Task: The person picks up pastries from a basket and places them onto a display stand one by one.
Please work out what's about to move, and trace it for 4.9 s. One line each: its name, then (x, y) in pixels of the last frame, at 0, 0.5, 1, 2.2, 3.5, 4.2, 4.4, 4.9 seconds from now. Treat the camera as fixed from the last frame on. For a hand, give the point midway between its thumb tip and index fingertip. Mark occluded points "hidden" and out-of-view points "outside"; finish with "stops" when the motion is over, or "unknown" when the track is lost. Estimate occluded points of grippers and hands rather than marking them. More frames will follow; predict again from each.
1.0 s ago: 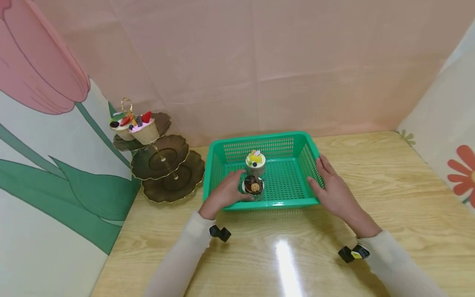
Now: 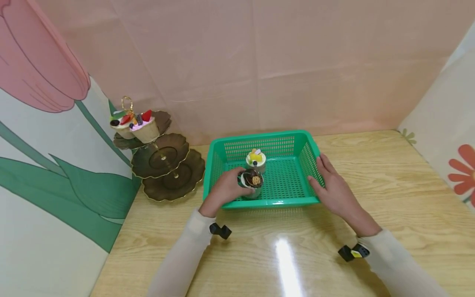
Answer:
chocolate-topped cupcake: (252, 181) (248, 172) (225, 157) (189, 150) (170, 151) stops
left hand: (260, 181) (255, 170) (232, 155) (196, 147) (179, 149) (176, 152) stops

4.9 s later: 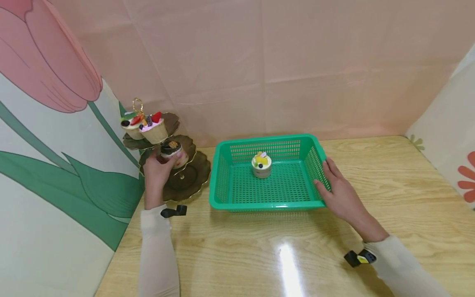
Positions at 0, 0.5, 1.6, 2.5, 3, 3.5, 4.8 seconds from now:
left hand: (181, 153) (171, 153) (214, 151) (265, 138) (271, 144) (271, 149) (270, 164)

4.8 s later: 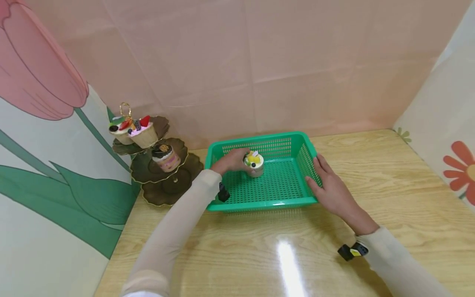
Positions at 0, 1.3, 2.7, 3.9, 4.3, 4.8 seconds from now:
yellow fruit-topped cupcake: (254, 164) (246, 152) (228, 150) (198, 161) (174, 171) (145, 176)
left hand: (262, 162) (256, 152) (236, 147) (205, 158) (179, 168) (150, 173)

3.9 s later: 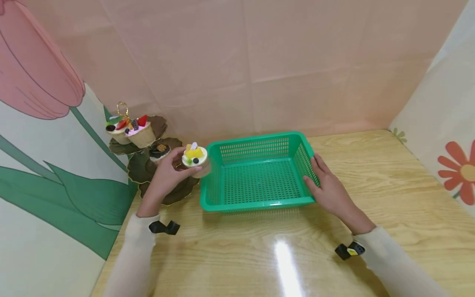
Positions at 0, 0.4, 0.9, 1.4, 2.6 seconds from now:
yellow fruit-topped cupcake: (196, 161) (171, 171) (143, 176) (137, 169) (141, 161)
left hand: (203, 158) (177, 168) (147, 173) (142, 164) (148, 158)

